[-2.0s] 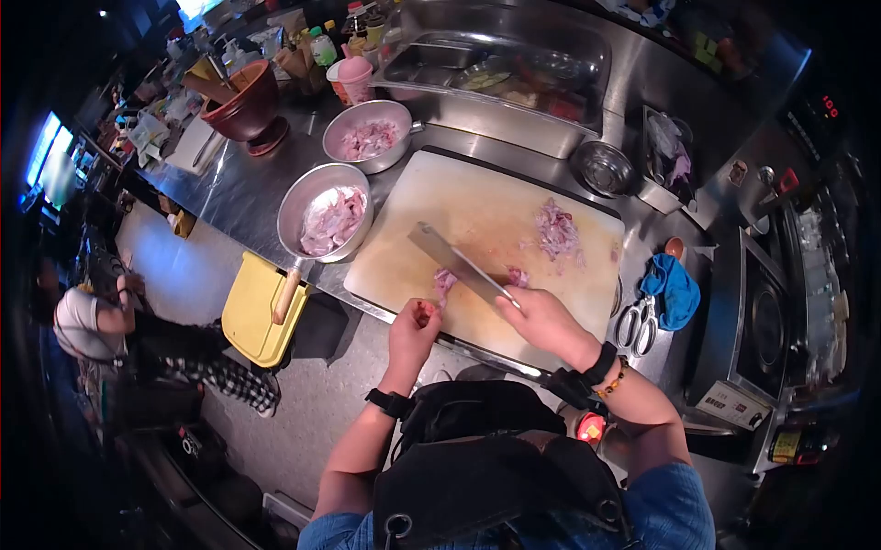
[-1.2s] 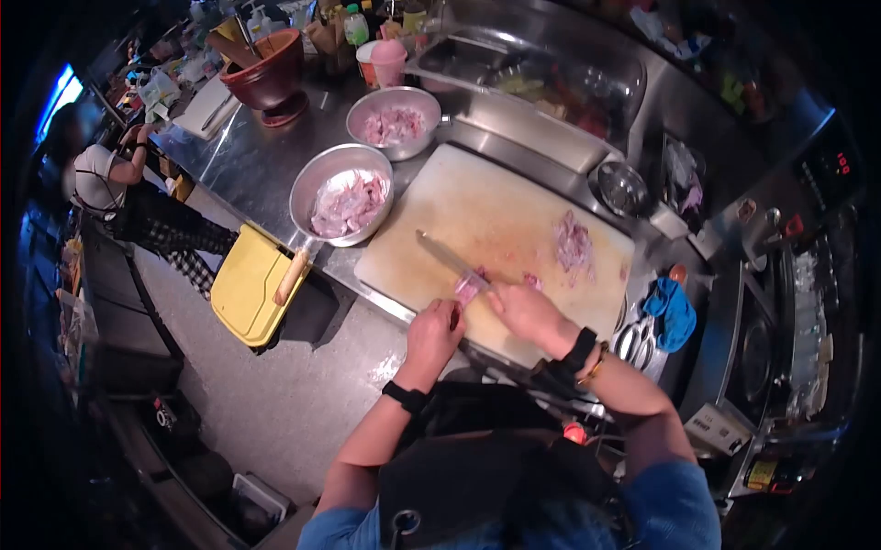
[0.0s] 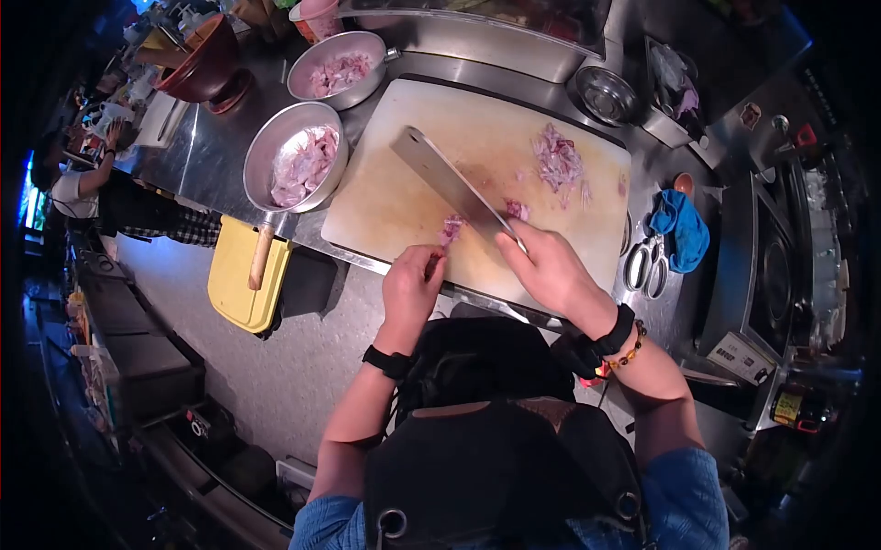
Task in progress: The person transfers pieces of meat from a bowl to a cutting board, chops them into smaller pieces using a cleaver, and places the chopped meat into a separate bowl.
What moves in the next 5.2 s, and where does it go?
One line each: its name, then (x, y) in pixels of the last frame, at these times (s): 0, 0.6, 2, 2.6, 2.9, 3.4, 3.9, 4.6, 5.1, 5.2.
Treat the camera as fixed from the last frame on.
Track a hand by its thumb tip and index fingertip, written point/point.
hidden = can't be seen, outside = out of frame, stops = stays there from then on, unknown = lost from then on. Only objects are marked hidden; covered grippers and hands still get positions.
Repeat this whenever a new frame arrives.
steel meat cleaver: (458, 190) (479, 246) (411, 171) (487, 221) (565, 238) (502, 214) (497, 162) (534, 211) (566, 198) (539, 203)
small pink raw meat piece: (450, 230) (430, 250) (444, 233) (456, 217) (457, 221) (471, 205) (338, 74) hidden hidden hidden
left hand: (442, 261)/(437, 254) (421, 268)/(416, 263) (427, 259)/(413, 251) (425, 201)/(417, 188) (463, 231)/(454, 191) (478, 206)/(468, 185) (337, 70)/(339, 70) (430, 146)/(423, 141) (485, 162)/(488, 151) (422, 168)/(422, 160)
right hand: (502, 239)/(512, 241) (516, 278)/(524, 278) (462, 235)/(471, 231) (516, 270)/(521, 279) (577, 279)/(570, 292) (516, 261)/(521, 269) (519, 234)/(516, 240) (541, 269)/(539, 281) (562, 258)/(559, 268) (534, 262)/(534, 270)

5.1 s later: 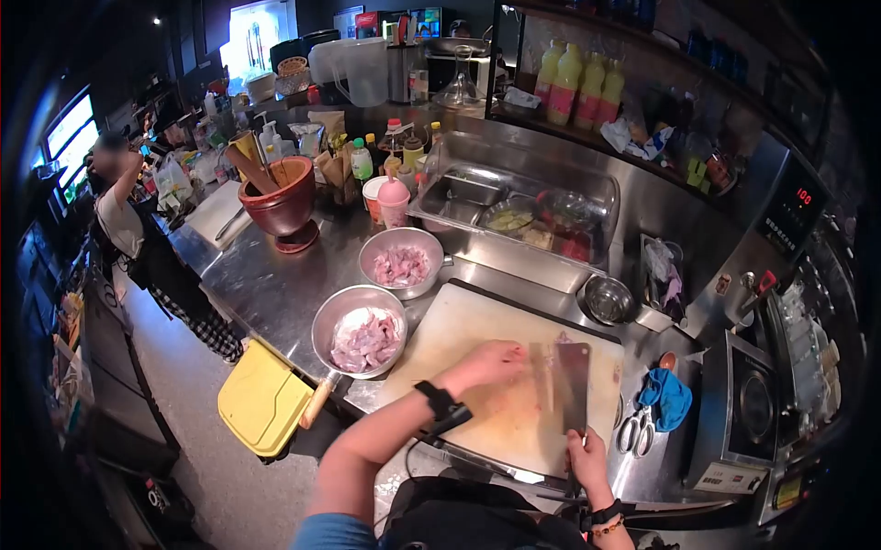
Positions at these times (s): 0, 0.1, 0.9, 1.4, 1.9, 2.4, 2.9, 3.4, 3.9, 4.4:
steel meat cleaver: (574, 390) (555, 395) (494, 393) (498, 389) (556, 386) (578, 385) (549, 381) (515, 375) (521, 322) (537, 413)
pale bony raw meat piece: hidden hidden hidden (356, 323) (357, 278) (508, 385) (516, 385) (496, 397) (504, 393) (520, 373)
left hand: (518, 365)/(520, 356) (475, 367)/(474, 360) (349, 347)/(347, 344) (346, 333)/(343, 326) (357, 275)/(366, 272) (496, 383)/(502, 386) (521, 421)/(514, 404) (496, 426)/(494, 419) (492, 431)/(489, 427) (479, 427)/(475, 423)
right hand: (570, 432)/(567, 439) (550, 436)/(548, 441) (510, 430)/(514, 429) (511, 426)/(515, 428) (564, 419)/(559, 422) (583, 428)/(577, 428) (568, 410)/(567, 409) (541, 413)/(542, 411) (527, 387)/(529, 386) (555, 439)/(556, 439)

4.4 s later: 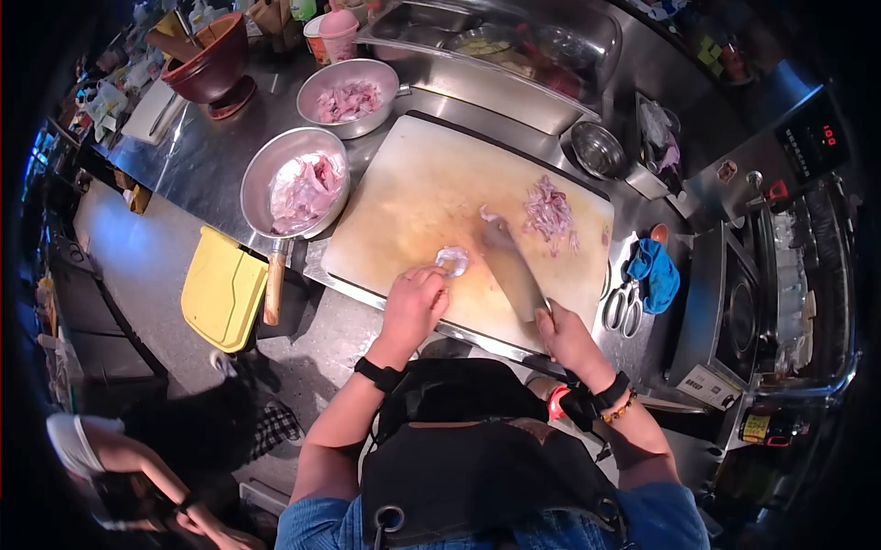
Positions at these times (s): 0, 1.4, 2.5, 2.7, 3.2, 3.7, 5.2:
steel meat cleaver: (516, 274) (474, 268) (505, 285) (559, 281) (607, 292) (491, 279) (453, 199)
pale raw meat leg: (452, 260) (467, 261) (458, 260) (477, 255) (494, 257) (437, 268) (442, 269)
left hand: (445, 292)/(441, 286) (451, 294)/(446, 286) (448, 286)/(438, 268) (450, 284)/(442, 264) (491, 253)/(485, 235) (429, 288)/(424, 268) (432, 298)/(416, 281)
right hand: (538, 309)/(538, 309) (513, 306)/(514, 302) (534, 333)/(532, 335) (568, 332)/(561, 339) (607, 341)/(598, 349) (526, 318)/(528, 318) (494, 273)/(495, 270)

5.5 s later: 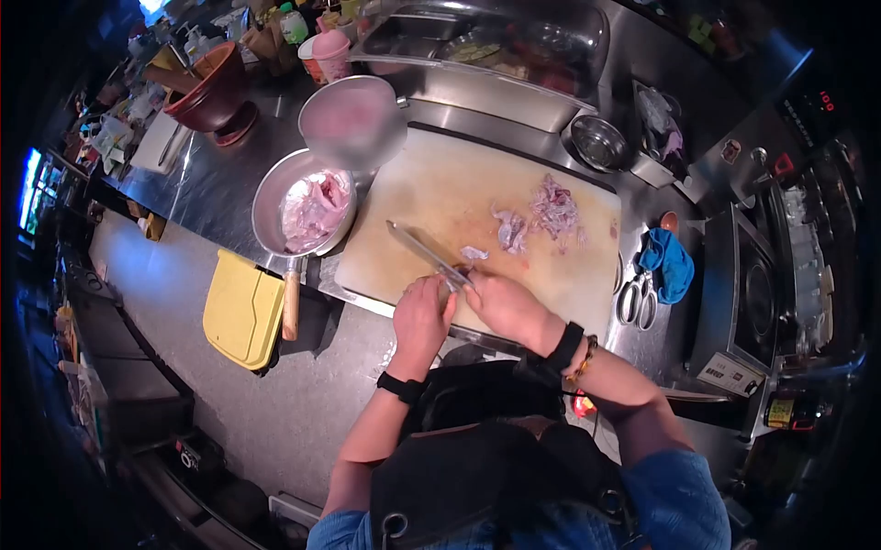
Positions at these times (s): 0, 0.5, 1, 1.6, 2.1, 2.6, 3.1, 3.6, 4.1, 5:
steel meat cleaver: (429, 254) (526, 272) (485, 267) (529, 204) (584, 265) (544, 260) (499, 202) (528, 242) (522, 246) (437, 235)
pale bony raw meat piece: (511, 230) (511, 230) (511, 230) (511, 230) (511, 230) (477, 254) (478, 255) (464, 260) (456, 249) (446, 257)
pale raw meat leg: (452, 280) (467, 265) (453, 248) (365, 107) hidden hidden hidden hidden hidden hidden
left hand: (455, 295)/(440, 277) (458, 288)/(448, 247) (463, 258)/(451, 238) (370, 101)/(368, 101) (493, 227)/(487, 217) (450, 267)/(440, 267) (454, 272)/(447, 268) (433, 271)/(428, 266) (435, 254)/(425, 252) (431, 273)/(423, 274)
right hand: (469, 287)/(475, 284) (547, 317)/(546, 333) (506, 306)/(509, 321) (547, 263)/(541, 280) (590, 321)/(584, 333) (571, 295)/(571, 300) (528, 251)/(528, 248) (554, 281)/(552, 283) (544, 290)/(544, 294) (472, 274)/(480, 271)

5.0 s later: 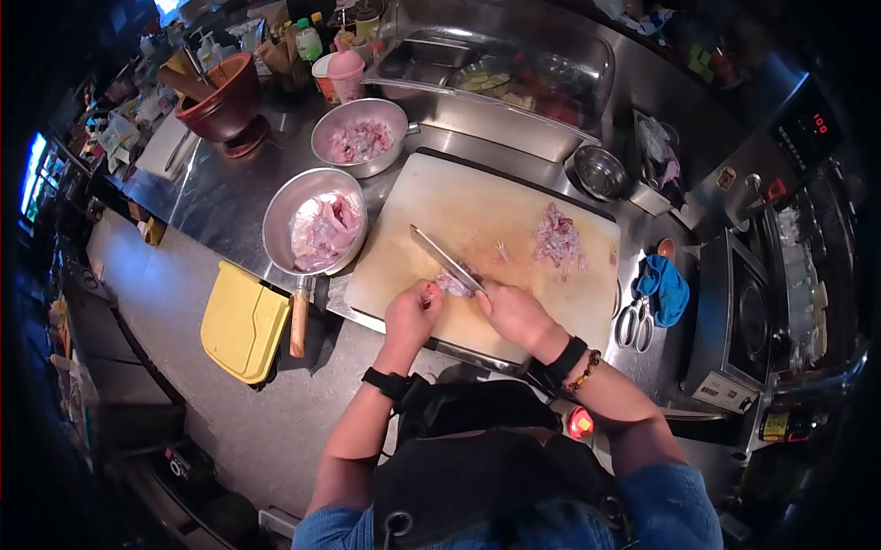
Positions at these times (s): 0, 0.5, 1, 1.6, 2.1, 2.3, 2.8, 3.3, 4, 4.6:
steel meat cleaver: (447, 260) (496, 292) (487, 299) (549, 303) (487, 284) (504, 220) (512, 326) (469, 315) (543, 310) (506, 314)
pale bony raw meat piece: (454, 282) (452, 293) (468, 310) (482, 299) (478, 311) (482, 305) (460, 320) (463, 328) (487, 318) (471, 316)
left hand: (439, 297)/(432, 297) (431, 303)/(426, 299) (453, 337)/(449, 335) (470, 329)/(464, 324) (476, 341)/(472, 337) (477, 341)/(473, 338) (438, 326)/(435, 323) (453, 343)/(453, 336) (480, 326)/(475, 316) (468, 329)/(463, 325)
right hand: (480, 298)/(488, 295) (529, 325)/(532, 325) (525, 334)/(529, 332) (570, 345)/(568, 350) (522, 321)/(526, 322) (522, 305)/(524, 302) (547, 359)/(551, 356) (516, 347)/(519, 346) (561, 353)/(557, 366) (538, 352)/(541, 356)

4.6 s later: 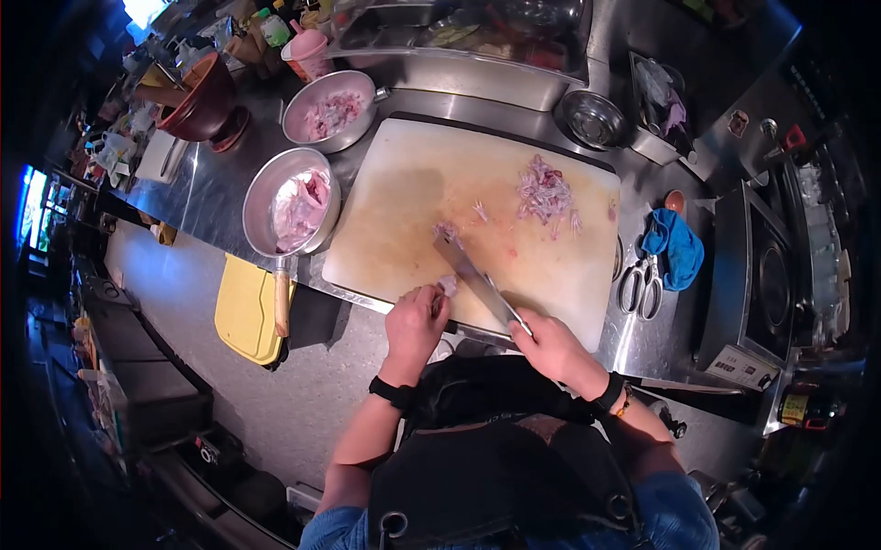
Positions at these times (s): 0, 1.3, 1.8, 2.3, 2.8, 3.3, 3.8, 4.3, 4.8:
steel meat cleaver: (478, 282) (425, 228) (436, 256) (418, 268) (375, 267) (421, 283) (560, 267) (560, 270) (551, 267)
pale bony raw meat piece: (447, 285) (449, 283) (417, 296) (423, 293) (419, 292) (415, 290) hidden hidden hidden
small raw meat chunk: (486, 284) (486, 284) (486, 284) (486, 284) (486, 284) (486, 284) (486, 284) (488, 275) (343, 112)
left hand: (442, 299)/(436, 296) (448, 300)/(441, 298) (412, 300)/(405, 298) (429, 309)/(411, 298) (411, 319)/(395, 315) (413, 300)/(406, 294) (414, 278)/(410, 253) (488, 294)/(490, 282) (334, 105)/(351, 108)
right hand: (514, 325)/(520, 328) (475, 296)/(480, 288) (474, 296)/(483, 291) (467, 311)/(472, 306) (432, 308)/(439, 300) (464, 318)/(470, 313) (575, 322)/(568, 324) (574, 326)/(570, 334) (564, 321)/(557, 328)

